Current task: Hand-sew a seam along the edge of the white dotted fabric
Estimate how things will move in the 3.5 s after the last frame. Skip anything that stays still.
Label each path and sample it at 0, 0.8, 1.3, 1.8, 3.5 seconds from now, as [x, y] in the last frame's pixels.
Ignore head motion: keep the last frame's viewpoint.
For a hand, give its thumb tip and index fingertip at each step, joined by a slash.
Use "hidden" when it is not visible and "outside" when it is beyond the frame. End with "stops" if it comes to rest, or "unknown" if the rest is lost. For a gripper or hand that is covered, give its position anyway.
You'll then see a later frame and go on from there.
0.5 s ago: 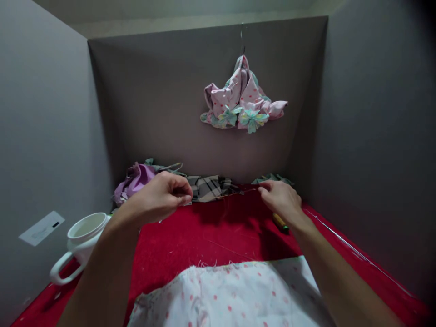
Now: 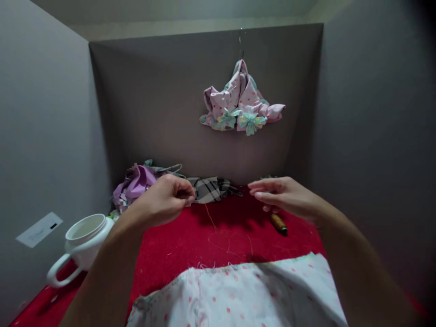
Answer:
needle with orange thread: [204, 205] [218, 195] [179, 189] [202, 219] [224, 206]
left hand: [191, 201]/[192, 208] [221, 185]/[221, 187] unknown
right hand: [254, 193]/[248, 187] [218, 194]/[221, 205] [236, 212]/[239, 223] [280, 216]/[287, 228] [318, 198]/[326, 207]

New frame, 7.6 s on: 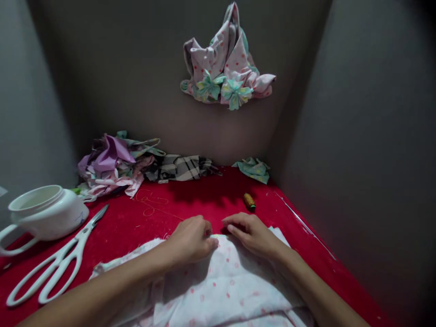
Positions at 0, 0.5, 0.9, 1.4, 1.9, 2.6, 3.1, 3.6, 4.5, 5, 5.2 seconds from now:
white fabric with pink dots: [215, 286] [222, 268] [222, 270] [219, 270] [219, 271] [217, 270] [218, 270] [218, 268] [216, 268] [220, 268] [225, 264]
needle with orange thread: [157, 214] [166, 208] [164, 210] [162, 210] [164, 209] [162, 217] [162, 217] [162, 216] [165, 214] stops
left hand: [214, 239]/[210, 239] [217, 240]/[216, 240] [218, 238]/[217, 244] [217, 236]/[218, 241] [213, 243]/[220, 251] [207, 241]/[214, 252] [208, 239]/[215, 251] [209, 239]/[217, 244] [213, 237]/[220, 238] [215, 234]/[220, 228] [221, 228]/[228, 231]
right hand: [230, 226]/[222, 224] [229, 239]/[233, 238] [229, 237]/[232, 242] [222, 238]/[221, 243] [223, 235]/[219, 242] [223, 236]/[223, 240] [223, 236]/[223, 240] [226, 234]/[224, 238] stops

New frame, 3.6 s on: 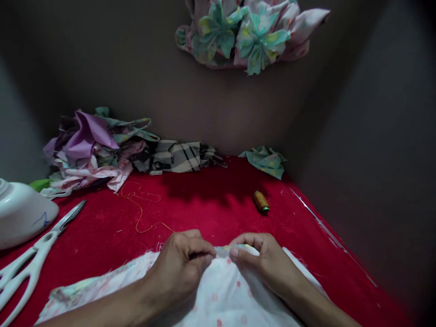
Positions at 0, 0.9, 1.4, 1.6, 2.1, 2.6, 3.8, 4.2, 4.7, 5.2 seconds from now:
white fabric with pink dots: [219, 294] [218, 295] [224, 298] [232, 298] [211, 288] [194, 287] [195, 286] [202, 290] [195, 288] [193, 287]
needle with orange thread: [146, 224] [148, 223] [146, 223] [144, 225] [133, 208] hidden [175, 200] [175, 205] [190, 198] [188, 204]
left hand: [209, 257]/[220, 266] [215, 257]/[225, 259] [217, 252]/[224, 243] [227, 248]/[236, 252] [199, 187]/[196, 201] unknown

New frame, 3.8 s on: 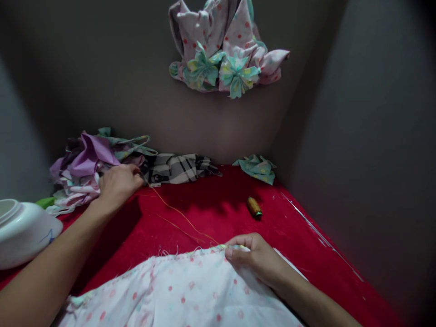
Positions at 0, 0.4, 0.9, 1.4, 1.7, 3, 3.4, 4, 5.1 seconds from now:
white fabric with pink dots: [194, 291] [201, 294] [194, 292] [193, 292] [201, 295] [187, 293] [185, 294] [198, 293] [196, 292]
needle with orange thread: [174, 211] [174, 215] [187, 207] [186, 213] [181, 215] hidden [156, 228] [144, 223] [144, 221]
left hand: [146, 177]/[148, 174] [218, 245]/[222, 250] [169, 186]/[171, 189] [171, 191]/[175, 184] [216, 245]/[221, 249] unknown

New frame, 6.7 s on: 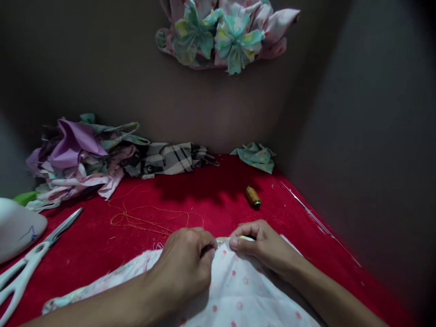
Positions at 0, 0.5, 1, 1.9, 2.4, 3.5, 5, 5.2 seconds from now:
white fabric with pink dots: [219, 291] [208, 290] [207, 289] [212, 289] [225, 291] [192, 286] [191, 284] [190, 283]
needle with orange thread: [153, 221] [149, 223] [150, 221] [148, 222] [151, 224] [187, 218] [184, 202] [179, 202]
left hand: [214, 251]/[220, 258] [219, 255]/[228, 251] [220, 256]/[230, 250] [224, 248]/[221, 246] [229, 241]/[233, 251] [160, 162]/[161, 157] [152, 167]/[155, 167] [130, 160]/[130, 158]

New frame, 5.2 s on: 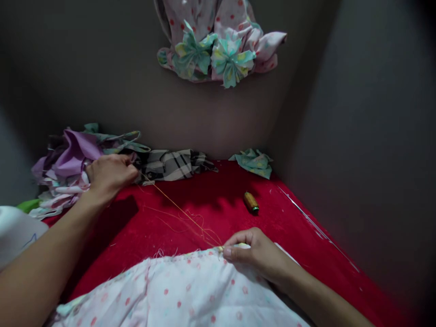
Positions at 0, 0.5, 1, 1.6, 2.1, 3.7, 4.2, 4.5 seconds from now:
needle with orange thread: [178, 209] [170, 217] [197, 231] [185, 211] [170, 215] [191, 226] [198, 215] [192, 202]
left hand: [132, 168]/[132, 166] [119, 175]/[110, 175] [189, 225]/[193, 228] [161, 183]/[158, 186] [136, 179]/[134, 181] [185, 205]/[189, 201] [201, 209]/[193, 214] [185, 186]/[179, 193]

